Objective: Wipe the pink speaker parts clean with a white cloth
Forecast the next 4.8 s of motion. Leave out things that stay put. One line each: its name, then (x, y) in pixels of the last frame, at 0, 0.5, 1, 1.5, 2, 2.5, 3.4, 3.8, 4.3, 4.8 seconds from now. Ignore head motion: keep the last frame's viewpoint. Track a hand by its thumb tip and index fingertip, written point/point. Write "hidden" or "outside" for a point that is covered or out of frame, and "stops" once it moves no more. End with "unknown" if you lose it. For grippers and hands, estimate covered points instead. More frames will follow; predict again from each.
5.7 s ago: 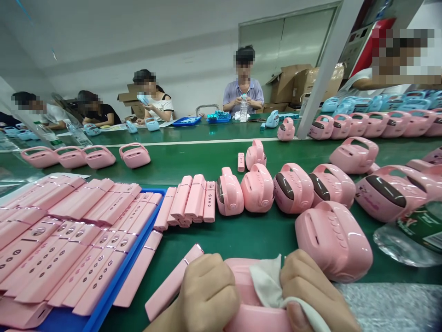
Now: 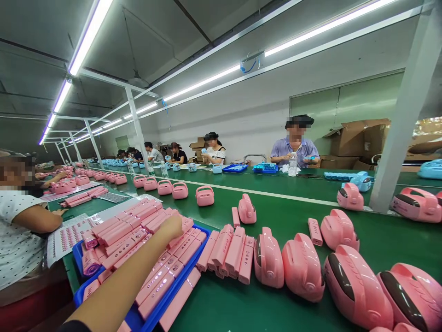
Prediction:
white cloth: hidden outside outside outside (265, 330) outside outside (309, 327) (291, 325) outside
pink stick microphone: (184, 226) (191, 225) (282, 317) (285, 297) (289, 293) (286, 286) outside (283, 327) (271, 317) outside
left hand: (185, 229)/(185, 224) (193, 226)/(191, 227) (277, 295)/(290, 299) (242, 266)/(284, 283) (256, 277)/(285, 320) (267, 280)/(292, 308) (277, 293)/(300, 324) (284, 305)/outside (260, 280)/(292, 318) (286, 311)/outside

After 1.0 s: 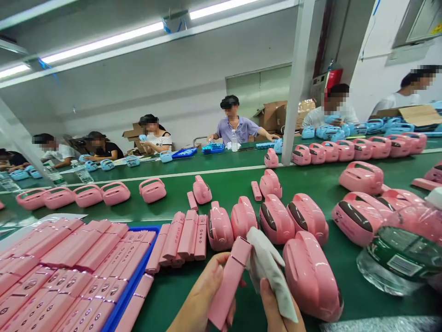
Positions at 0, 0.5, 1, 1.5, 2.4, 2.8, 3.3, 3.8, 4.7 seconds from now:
white cloth: (269, 267) (218, 304) (221, 296) (228, 297) (241, 284) (251, 273) (239, 280) (261, 271) (250, 286)
pink stick microphone: (230, 281) (229, 264) (232, 259) (229, 252) (221, 328) (231, 289) (221, 287) (232, 300) (208, 315)
left hand: (223, 265)/(236, 260) (186, 258)/(230, 250) (201, 262)/(231, 283) (212, 257)/(237, 268) (221, 265)/(244, 277) (230, 270)/(246, 282) (209, 258)/(238, 275) (232, 274)/(245, 288) (202, 300)/(196, 326)
right hand: (261, 280)/(260, 259) outside/(201, 326) outside/(208, 331) outside/(205, 305) (226, 331)/(220, 289) (247, 313)/(231, 276) (239, 326)/(223, 288) (267, 272)/(258, 259) (258, 263)/(251, 267)

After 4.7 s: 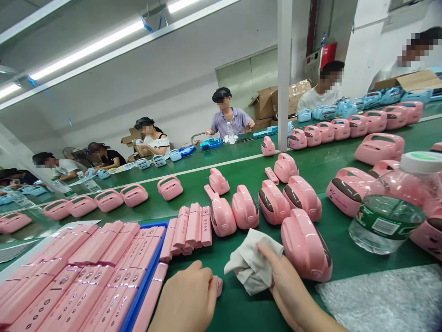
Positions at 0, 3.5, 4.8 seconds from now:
white cloth: (252, 261) (262, 256) (253, 260)
pink stick microphone: (217, 287) (167, 299) (167, 299)
right hand: (255, 239)/(250, 244) (262, 242)/(263, 242) (259, 250)/(257, 250)

